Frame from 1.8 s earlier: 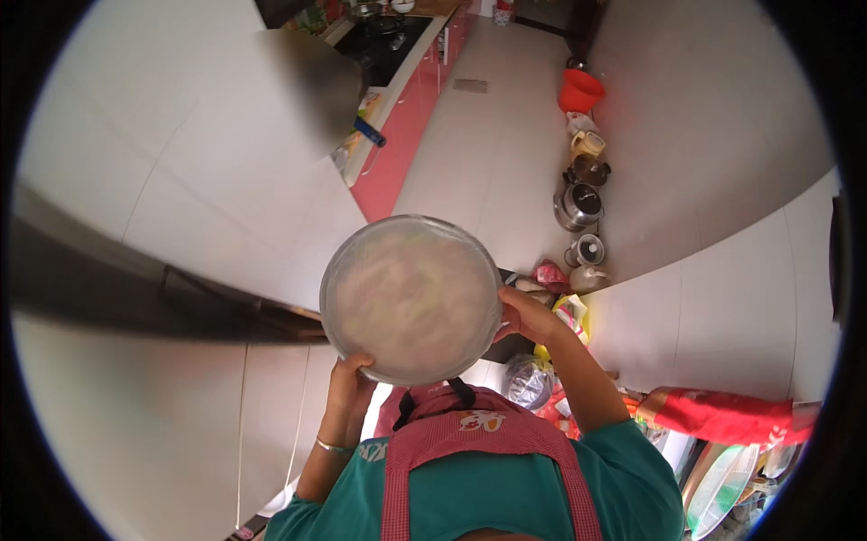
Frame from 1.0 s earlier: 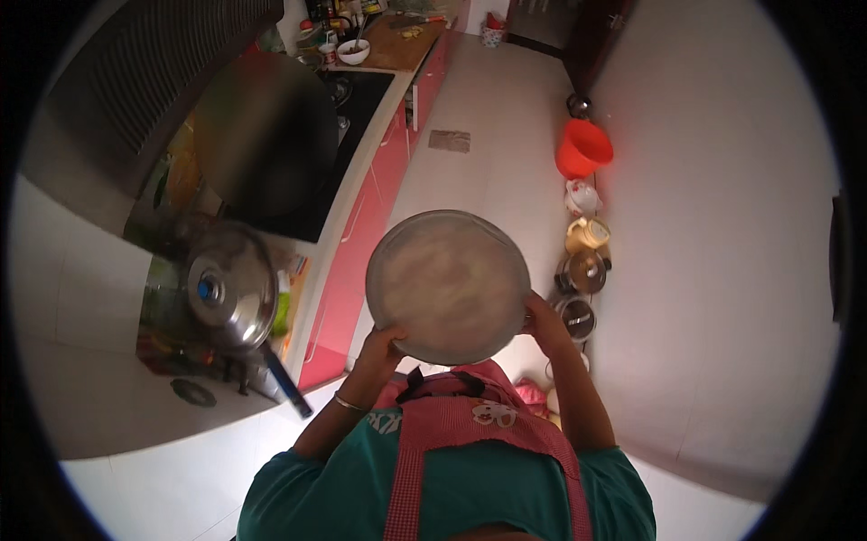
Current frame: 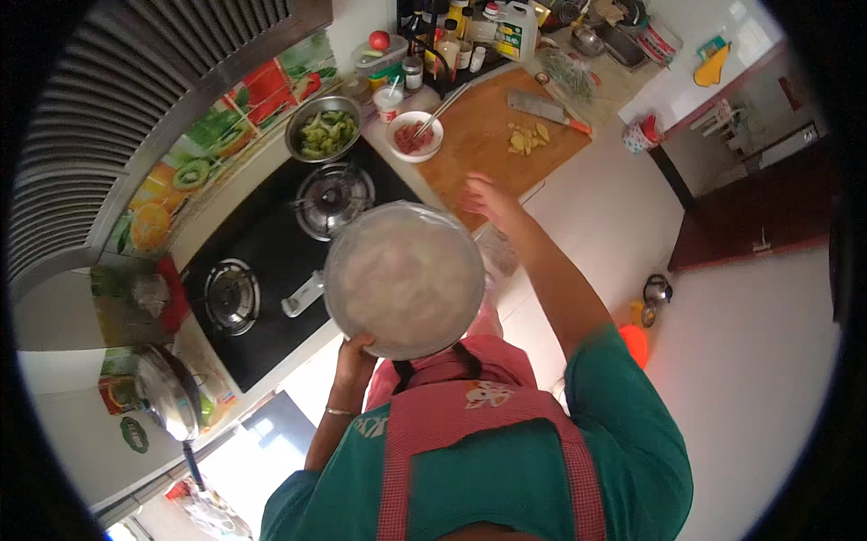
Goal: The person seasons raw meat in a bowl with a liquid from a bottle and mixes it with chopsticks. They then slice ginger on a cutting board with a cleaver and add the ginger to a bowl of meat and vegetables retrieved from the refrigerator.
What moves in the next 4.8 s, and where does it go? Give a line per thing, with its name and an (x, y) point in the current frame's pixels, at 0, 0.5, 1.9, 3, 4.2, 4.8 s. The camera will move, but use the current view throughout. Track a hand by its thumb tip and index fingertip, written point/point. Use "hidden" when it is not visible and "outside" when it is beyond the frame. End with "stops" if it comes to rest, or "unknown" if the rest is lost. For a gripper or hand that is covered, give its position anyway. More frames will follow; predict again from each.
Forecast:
large metal bowl of meat: (404, 280) (424, 246) (425, 206) (430, 198) stops
clear plastic wrap: (404, 277) (426, 235) (425, 200) (427, 194) (437, 186) (423, 183)
small white bowl of red meat: (415, 137) (414, 136) (452, 108) stops
pair of metal chopsticks: (438, 112) (438, 111) (480, 91) stops
left hand: (371, 338)/(373, 315) (431, 303)/(417, 286) (434, 268)/(427, 259) (458, 210)/(456, 203) (452, 162)/(449, 157) (377, 218)/(384, 217)
right hand: (466, 181)/(465, 175) (430, 150)/(422, 147) (495, 206)/(498, 206) (524, 203)/(525, 207) stops

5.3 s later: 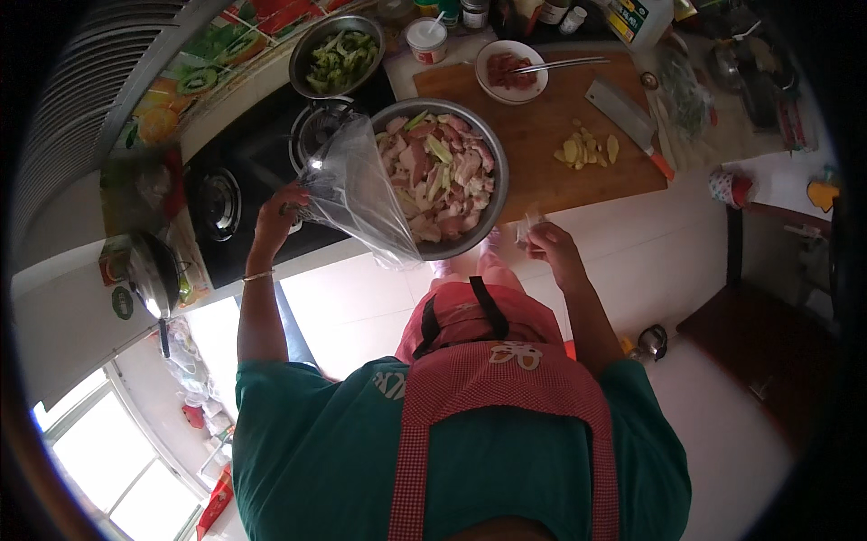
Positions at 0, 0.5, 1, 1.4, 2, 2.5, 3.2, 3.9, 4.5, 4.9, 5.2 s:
yellow ginger slices: (587, 147) (587, 147) (587, 147) (587, 147) (576, 149) (594, 141) (588, 143) (440, 154) (579, 155) (581, 141) (580, 131)
left hand: (294, 210)/(303, 201) (271, 238)/(269, 224) (340, 289)/(346, 275) (382, 310)/(384, 298) (448, 303)/(447, 286) (440, 296)/(440, 276) (451, 296)/(453, 277) (452, 292)/(453, 272) (452, 289)/(454, 269) (458, 293)/(460, 274) (461, 297)/(463, 278)
right hand: (532, 230)/(531, 234) (539, 206)/(540, 205) (575, 238)/(584, 230) (613, 213)/(621, 196) (563, 162)/(569, 136) (591, 144)/(589, 126) (598, 143)/(597, 122) (470, 150)/(457, 129) (593, 160)/(594, 147) (591, 147)/(589, 134) (580, 136)/(585, 118)

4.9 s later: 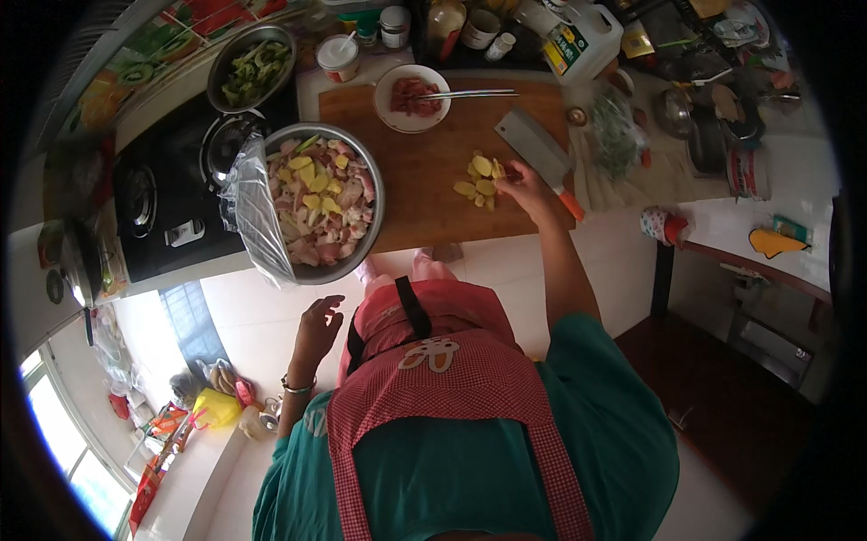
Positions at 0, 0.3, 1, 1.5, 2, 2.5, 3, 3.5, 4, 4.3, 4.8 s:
yellow ginger slices: (484, 173) (484, 163) (473, 143) (475, 132) (474, 188) (470, 184) (365, 175) (469, 192) (448, 167) (327, 193) (448, 192)
right hand: (493, 180)/(496, 166) (485, 168)/(493, 150) (473, 154)/(475, 134) (474, 143)/(475, 120) (469, 173)/(476, 142) (468, 176)/(463, 160) (355, 190)/(349, 172) (465, 197)/(477, 171) (434, 168)/(437, 162) (367, 183)/(370, 152) (447, 198)/(451, 178)

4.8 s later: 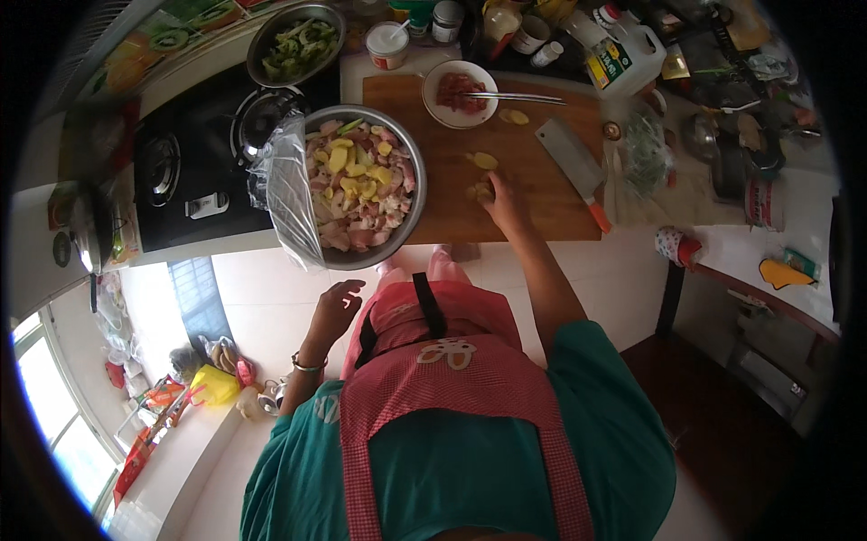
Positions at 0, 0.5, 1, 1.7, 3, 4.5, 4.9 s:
clear plastic wrap: (289, 189) (289, 189) (289, 189) (289, 189) (284, 175) (294, 157) (293, 158)
yellow ginger slices: (481, 191) (476, 190) (427, 184) (359, 179) (349, 162) (361, 177) (356, 189)
left hand: (357, 300)/(362, 284) (356, 302)/(361, 286) (354, 306)/(358, 289) (350, 306)/(353, 290) (301, 238)/(296, 243) (293, 214)/(293, 218) (292, 212)/(293, 217)
right hand: (480, 197)/(485, 178) (473, 194)/(474, 180) (416, 191)/(419, 171) (488, 147)/(495, 144) (359, 212)/(337, 179) (372, 173)/(342, 152) (365, 203)/(317, 159)

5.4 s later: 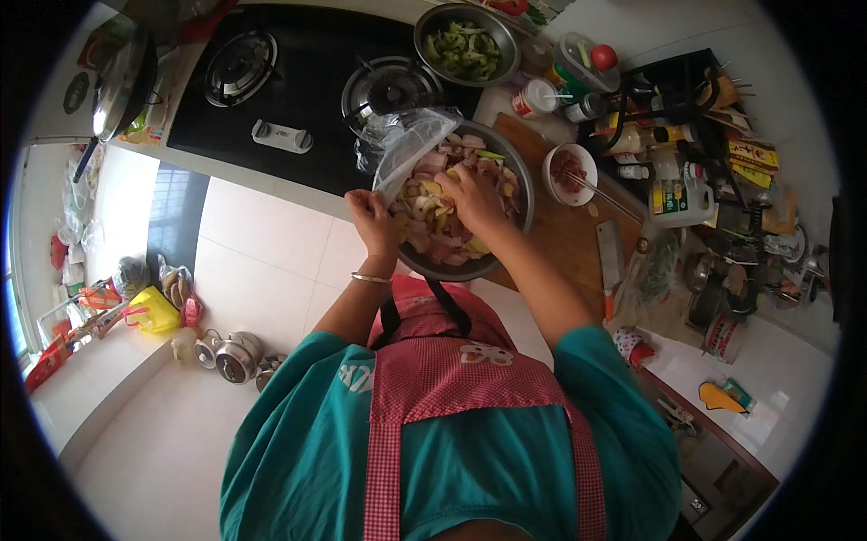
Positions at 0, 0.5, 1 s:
right hand: (453, 204)/(437, 178) (434, 201)/(417, 178) (451, 240)/(440, 199)

